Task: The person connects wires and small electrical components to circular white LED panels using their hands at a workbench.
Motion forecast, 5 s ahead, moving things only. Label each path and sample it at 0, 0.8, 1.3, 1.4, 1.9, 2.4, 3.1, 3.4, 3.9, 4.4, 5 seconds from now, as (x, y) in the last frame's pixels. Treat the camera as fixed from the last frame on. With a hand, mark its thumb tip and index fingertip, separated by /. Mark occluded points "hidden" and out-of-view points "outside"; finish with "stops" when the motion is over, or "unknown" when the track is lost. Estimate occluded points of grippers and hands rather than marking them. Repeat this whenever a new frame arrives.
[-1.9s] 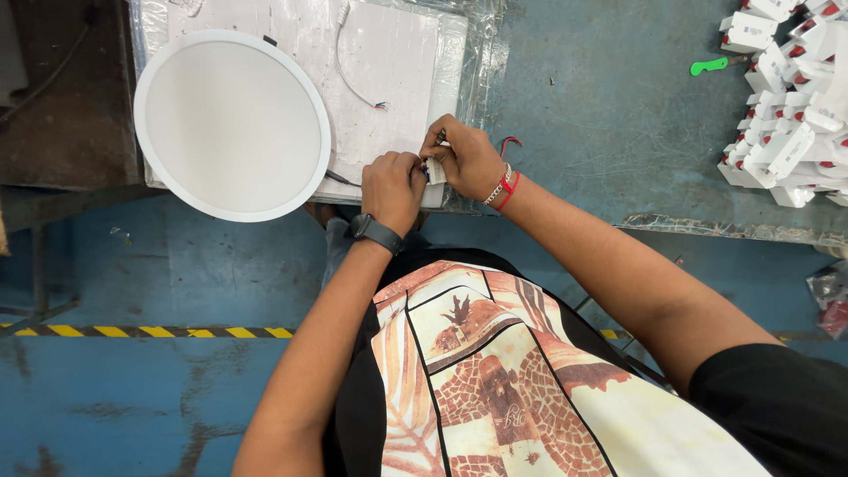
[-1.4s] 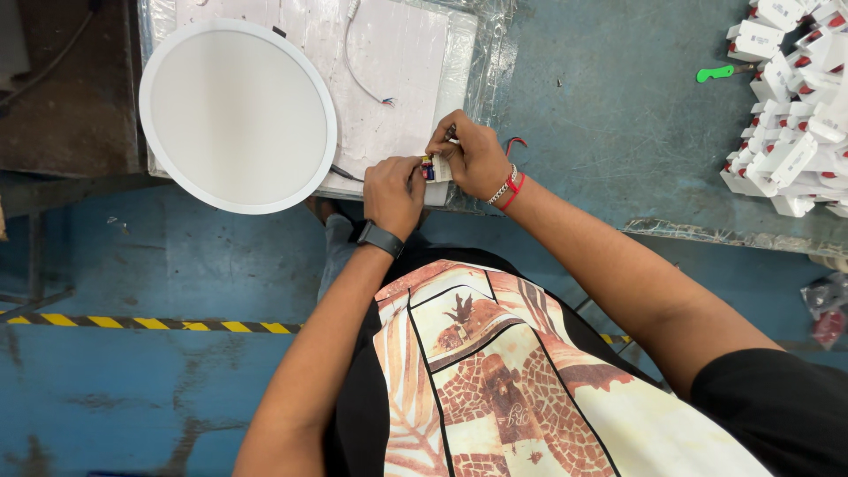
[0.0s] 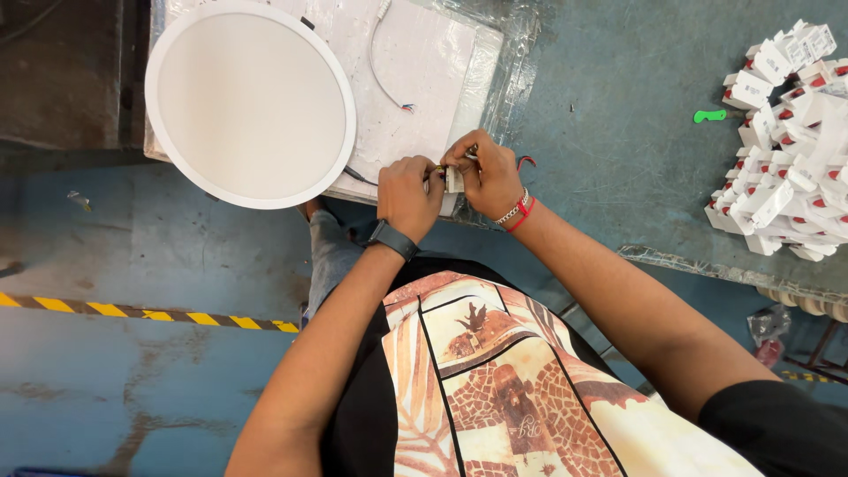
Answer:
cream rectangular LED driver with red leads: (456, 179) (461, 180) (458, 178) (458, 179) (459, 177) (459, 176) (460, 174) (469, 173) (469, 173) (476, 170) (474, 168)
thin metal screwdriver bit: (470, 155) (477, 154) (477, 157) (476, 157) (474, 153) (473, 150) (474, 139) (493, 132) (504, 157) (511, 153) (504, 158)
left hand: (435, 173)/(433, 174) (440, 171)/(435, 174) (438, 173)/(435, 173) (435, 176)/(437, 170) (432, 181)/(437, 169) (430, 185)/(437, 173) (428, 178)/(436, 172) (432, 166)/(432, 166) (430, 171)/(430, 170) (448, 195)/(446, 179) (443, 187)/(446, 179)
right hand: (465, 152)/(461, 151) (470, 157)/(466, 153) (470, 159)/(465, 151) (470, 158)/(464, 151) (468, 153)/(464, 148) (471, 157)/(464, 149) (463, 146)/(468, 140) (487, 127)/(495, 120) (492, 165)/(487, 158) (495, 163)/(495, 149) (484, 171)/(488, 147)

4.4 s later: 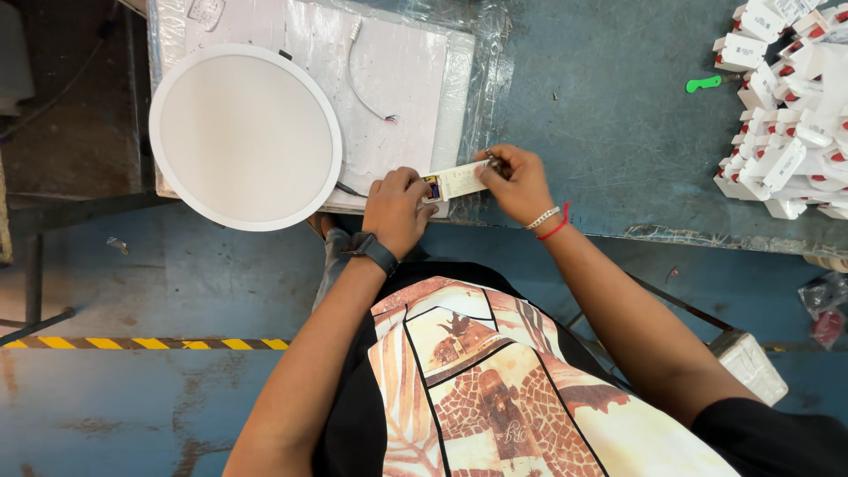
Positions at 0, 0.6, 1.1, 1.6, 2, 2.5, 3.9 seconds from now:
thin metal screwdriver bit: (493, 162) (487, 167) (480, 168) (475, 170) (466, 165) (458, 164) hidden
left hand: (431, 210)/(427, 194) (428, 201)/(429, 194) (436, 206)/(427, 182) (417, 185)/(421, 183) (421, 184)/(422, 185) (422, 189)/(421, 180) (444, 187)/(435, 166)
right hand: (478, 173)/(477, 159) (468, 182)/(468, 158) (454, 184)/(457, 167) (445, 189)/(457, 170) (439, 196)/(459, 176) (434, 199)/(458, 179) (453, 185)/(464, 166)

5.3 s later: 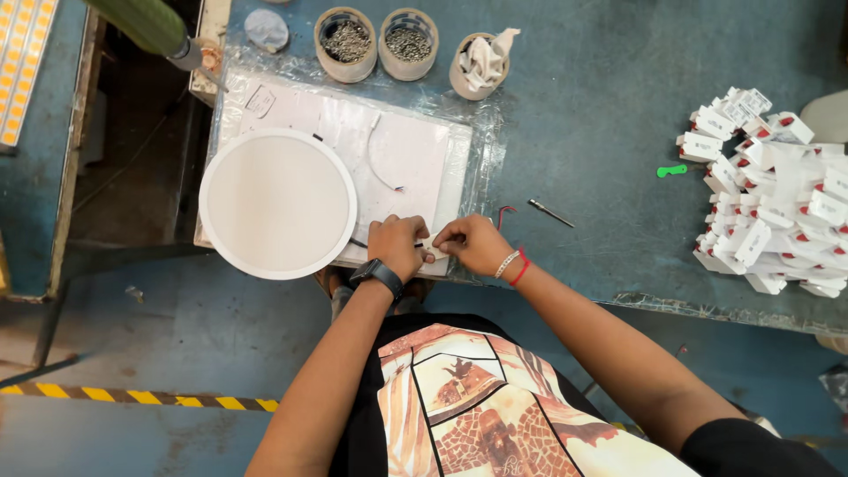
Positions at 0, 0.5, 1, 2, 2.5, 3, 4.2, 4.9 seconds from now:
cream rectangular LED driver with red leads: (436, 249) (429, 250) (435, 248) (463, 237) (447, 240) (443, 243) (450, 239) (445, 236)
thin metal screwdriver bit: (551, 213) (551, 213) (551, 213) (481, 231) (443, 241) (431, 245) (443, 243) hidden
black LED panel cable: (359, 242) (362, 244) (362, 241) (361, 242) (363, 242) (365, 241) (370, 239) (379, 238)
left hand: (432, 258)/(422, 238) (433, 258)/(425, 231) (431, 256)/(427, 247) (437, 263)/(430, 246) (436, 260)/(428, 246) (438, 260)/(431, 243) (444, 257)/(436, 238) (445, 254)/(440, 243)
right hand: (442, 245)/(439, 243) (436, 251)/(436, 246) (436, 245)/(440, 238) (540, 203)/(543, 198) (457, 235)/(447, 234) (444, 243)/(433, 239) (455, 247)/(458, 243) (459, 253)/(459, 247)

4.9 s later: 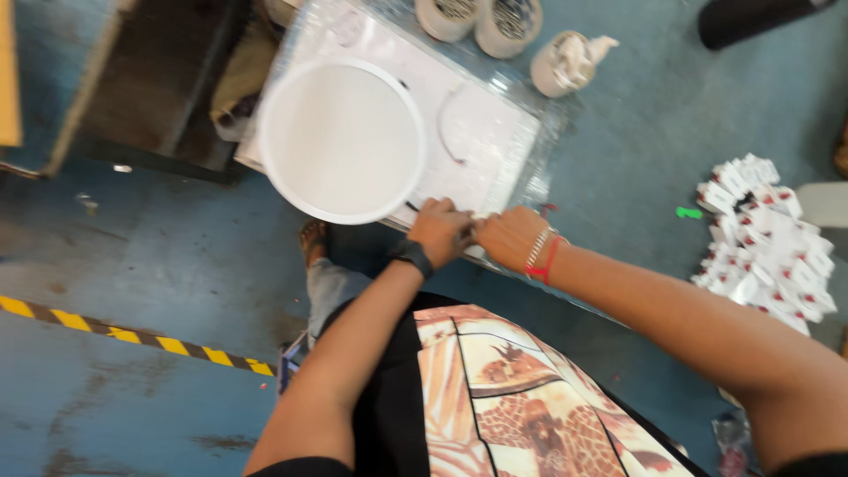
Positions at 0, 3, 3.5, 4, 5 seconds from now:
cream rectangular LED driver with red leads: (478, 221) hidden hidden hidden (489, 162)
black LED panel cable: (412, 205) hidden hidden hidden (468, 231)

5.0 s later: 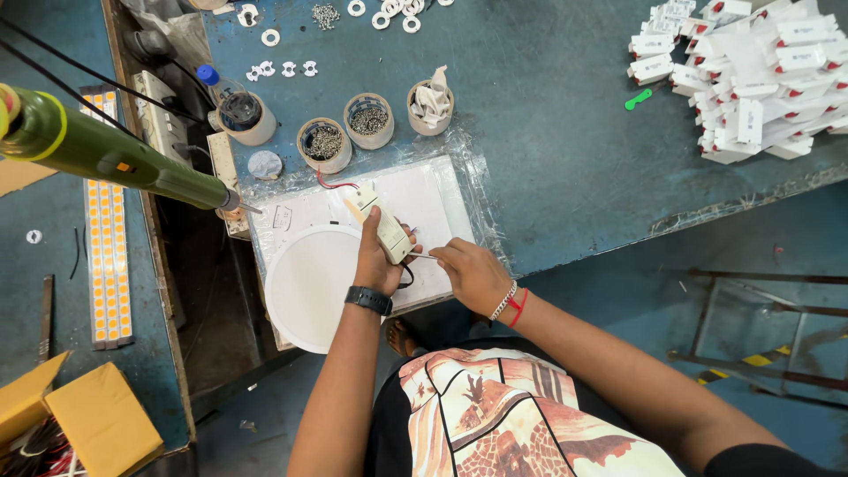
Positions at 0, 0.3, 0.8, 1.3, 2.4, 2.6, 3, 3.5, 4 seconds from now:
cream rectangular LED driver with red leads: (379, 223) (380, 226) (380, 229) (389, 223) (424, 230) (427, 230) (430, 225) (439, 207) (432, 204)
thin metal screwdriver bit: (425, 256) (422, 257) (421, 256) (417, 263) hidden hidden hidden (454, 255) (501, 209)
black LED panel cable: (408, 278) (410, 278) (409, 279) hidden (383, 281) (384, 283) (382, 281) stops
left hand: (371, 209)/(395, 222) (379, 213)/(401, 226) (383, 217)/(400, 230) (405, 223)/(412, 230) (440, 237)/(435, 239) (442, 238)/(437, 236) (445, 235)/(439, 235) (453, 212)/(443, 227) (445, 224)/(418, 202)
right hand: (440, 263)/(432, 255) (435, 264)/(429, 258) (438, 265)/(430, 258) (440, 271)/(426, 261) (434, 267)/(437, 274) (438, 269)/(440, 275) (436, 265)/(440, 274) (461, 253)/(466, 260) (502, 205)/(506, 188)

